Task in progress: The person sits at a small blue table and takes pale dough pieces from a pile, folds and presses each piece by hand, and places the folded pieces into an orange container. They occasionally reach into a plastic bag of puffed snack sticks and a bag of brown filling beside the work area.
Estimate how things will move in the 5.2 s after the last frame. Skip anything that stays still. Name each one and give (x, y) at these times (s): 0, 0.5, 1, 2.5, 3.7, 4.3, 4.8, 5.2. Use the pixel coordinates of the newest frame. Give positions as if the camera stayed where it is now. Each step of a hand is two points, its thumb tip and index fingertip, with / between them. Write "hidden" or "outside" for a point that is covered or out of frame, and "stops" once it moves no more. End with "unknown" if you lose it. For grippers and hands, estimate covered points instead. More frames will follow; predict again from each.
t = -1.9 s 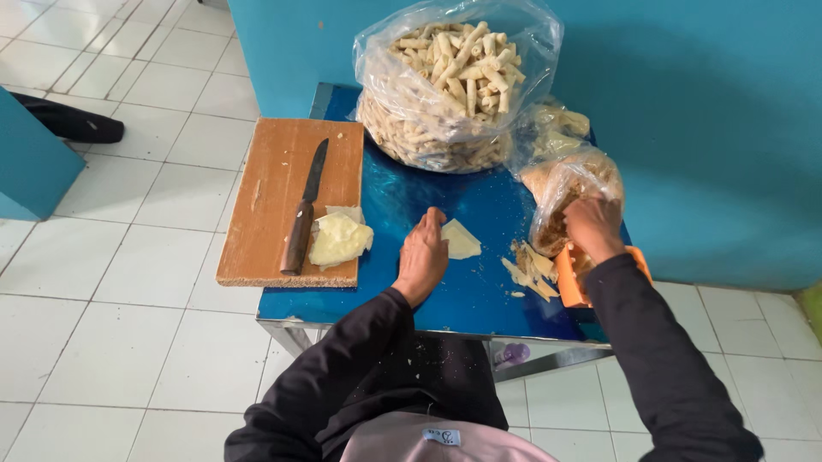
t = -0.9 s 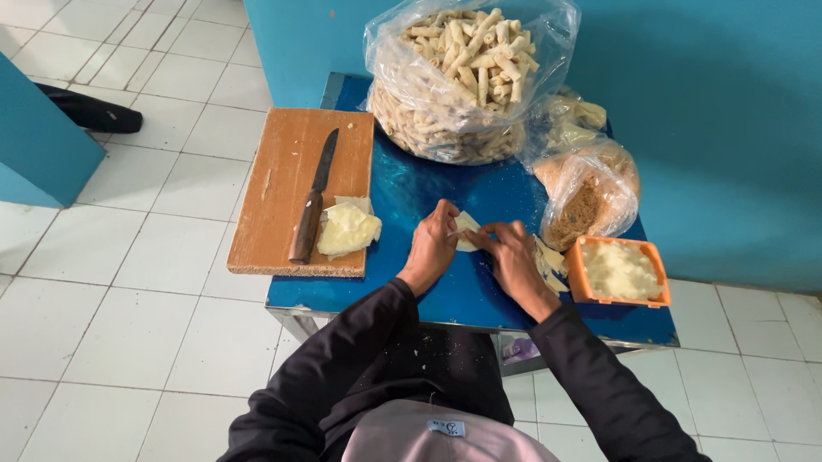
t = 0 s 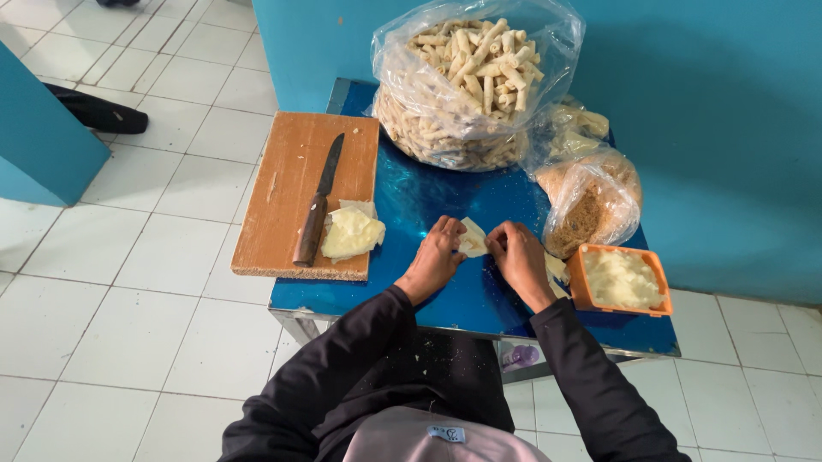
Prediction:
stack of pale dough wrappers: (352, 234) (352, 234) (352, 234) (352, 234) (352, 234) (361, 230) (351, 227) (400, 231)
small dough scrap: (358, 207) (358, 207) (358, 207) (358, 207) (358, 207) (360, 180) (347, 189) (347, 189)
left hand: (465, 257)/(464, 231) (464, 261)/(465, 238) (462, 230)/(463, 230) (452, 228)/(457, 226) (357, 232)/(332, 207) (354, 240)/(342, 222) (356, 236)/(341, 205) (390, 231)/(391, 214)
right hand: (488, 237)/(496, 236) (488, 254)/(478, 241) (476, 230)/(479, 230) (484, 230)/(476, 220) (526, 50)/(517, 20) (359, 178)/(358, 163) (364, 228)/(360, 202) (412, 224)/(420, 203)

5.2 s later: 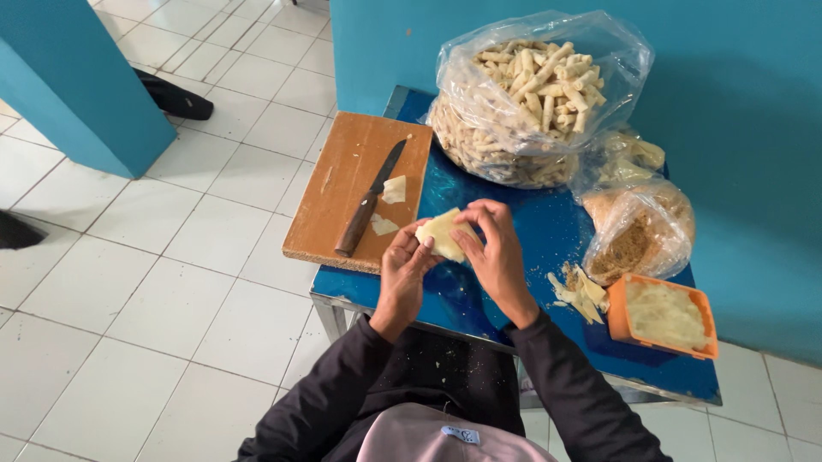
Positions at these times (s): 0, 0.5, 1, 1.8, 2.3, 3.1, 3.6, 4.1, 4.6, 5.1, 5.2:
stack of pale dough wrappers: (443, 235) (470, 263) (460, 268) (469, 267) (472, 270) (474, 272) (475, 273) (471, 277) (464, 274) (465, 268) (466, 268)
pale dough wrapper: hidden (477, 252) (519, 241) (502, 234) stops
pale dough wrapper: hidden hidden hidden hidden hidden hidden hidden (479, 272) (545, 236) (506, 242) (505, 241)
left hand: (428, 236)/(431, 220) (472, 267)/(467, 244) (453, 262)/(453, 244) (462, 265)/(466, 244) (478, 280)/(474, 255) (475, 280)/(476, 257) (472, 275)/(477, 263) (470, 276)/(472, 264) (455, 271)/(460, 261) stops
right hand: (451, 232)/(462, 212) (481, 266)/(479, 265) (540, 234)/(537, 231) (477, 275)/(477, 270) (485, 282)/(482, 279) (486, 287)/(484, 288) (488, 287)/(484, 287) (486, 280)/(481, 280) (547, 238)/(545, 235) (498, 257)/(497, 247) (492, 263)/(492, 253)

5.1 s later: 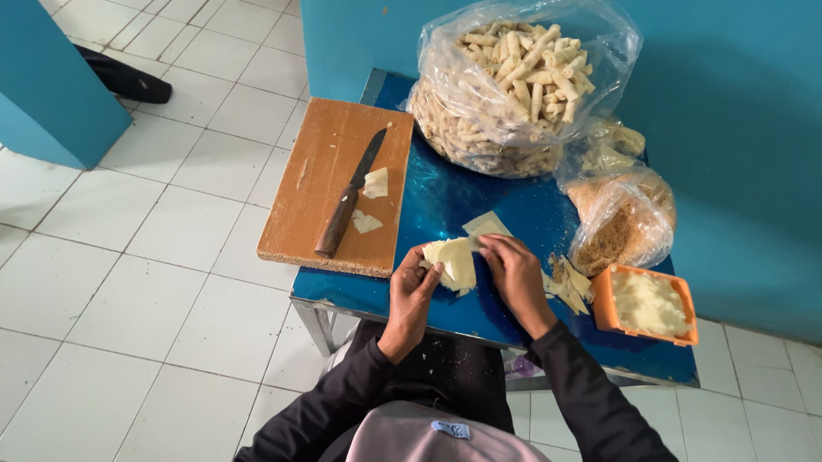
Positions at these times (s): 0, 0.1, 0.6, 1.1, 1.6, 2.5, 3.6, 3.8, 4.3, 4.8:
stack of pale dough wrappers: (451, 263) (452, 262) (447, 265) (442, 266) (441, 263) (448, 267) (447, 257) (450, 263) (446, 267) (432, 260)
pale dough wrapper: hidden hidden (470, 259) (522, 228) (484, 242) hidden (488, 240) stops
left hand: (441, 262)/(443, 248) (443, 263)/(443, 247) (441, 261)/(442, 249) (433, 261)/(435, 249) (426, 261)/(436, 249) (440, 262)/(442, 250) (437, 263)/(444, 247) (443, 264)/(449, 249) (440, 258)/(437, 247) (425, 256)/(423, 244)
right hand: (482, 247)/(480, 237) (476, 254)/(477, 244) (492, 256)/(490, 255) (526, 233)/(527, 230) (482, 263)/(479, 250) (512, 247)/(505, 245) (450, 275)/(455, 266) (462, 272)/(459, 273) (512, 250)/(507, 249) (486, 277)/(484, 271)

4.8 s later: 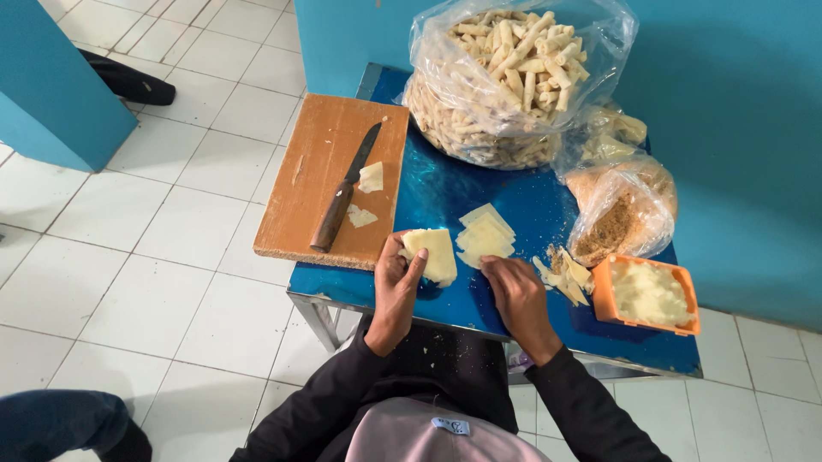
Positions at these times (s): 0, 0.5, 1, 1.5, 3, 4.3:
stack of pale dough wrappers: (432, 254) (453, 253) (454, 261) (445, 262) (429, 271) (417, 251)
pale dough wrapper: hidden hidden (461, 252) (484, 258) (480, 266) (476, 276)
left hand: (424, 250)/(422, 238) (430, 250)/(449, 244) (462, 265)/(455, 247) (443, 259)/(440, 245) (440, 258)/(436, 259) (420, 230)/(427, 223)
right hand: (486, 270)/(485, 264) (455, 273)/(462, 256) (473, 269)/(470, 264) (515, 253)/(511, 249) (488, 279)/(487, 272) (490, 268)/(486, 268)

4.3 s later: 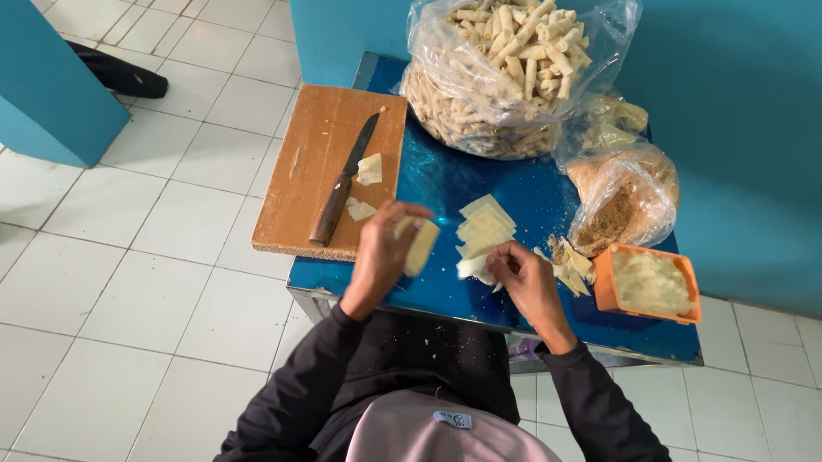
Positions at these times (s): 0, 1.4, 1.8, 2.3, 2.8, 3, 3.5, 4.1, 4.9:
stack of pale dough wrappers: (417, 244) (367, 218) stops
pale dough wrapper: (477, 267) (494, 268) stops
left hand: (419, 222)/(427, 215) (489, 321)/(492, 272) (485, 320)/(489, 277) (488, 319)/(489, 275) (477, 304)/(475, 262) (477, 304)/(475, 263) (478, 292)/(473, 271) (486, 298)/(476, 268) (487, 297)/(477, 267)
right hand: (490, 259)/(486, 259) (547, 263)/(552, 265) (611, 294)/(623, 275) (582, 278)/(604, 269) (521, 280)/(497, 252) (519, 277)/(487, 250) (533, 267)/(482, 246) (525, 249)/(486, 218) (532, 217)/(485, 193)

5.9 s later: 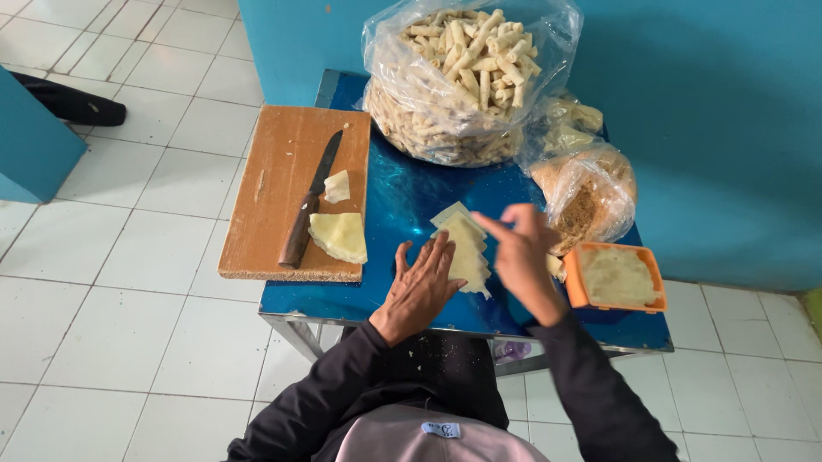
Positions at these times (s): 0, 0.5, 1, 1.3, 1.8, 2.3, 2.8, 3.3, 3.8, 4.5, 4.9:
pale dough wrapper: (471, 275) (471, 275) (471, 275) (471, 275) (471, 275) (467, 277) (468, 280) (464, 272) (463, 273) (467, 256) (463, 268)
left hand: (463, 282)/(448, 244) (456, 272)/(448, 246) (442, 278)/(427, 258) (440, 275)/(426, 264) (438, 272)/(431, 261) (436, 276)/(439, 263) (457, 280)/(451, 262) (451, 273)/(452, 272) (449, 276)/(449, 272) (447, 261)/(449, 261) (447, 260)/(448, 260)
right hand: (507, 243)/(477, 216) (578, 208)/(574, 212) (577, 228)/(576, 231) (494, 244)/(495, 243) (501, 297)/(471, 277) (486, 275)/(492, 271) (480, 283)/(472, 273) (470, 269)/(480, 268) (462, 272)/(463, 267) (483, 281)/(478, 258) (471, 278)/(473, 267)

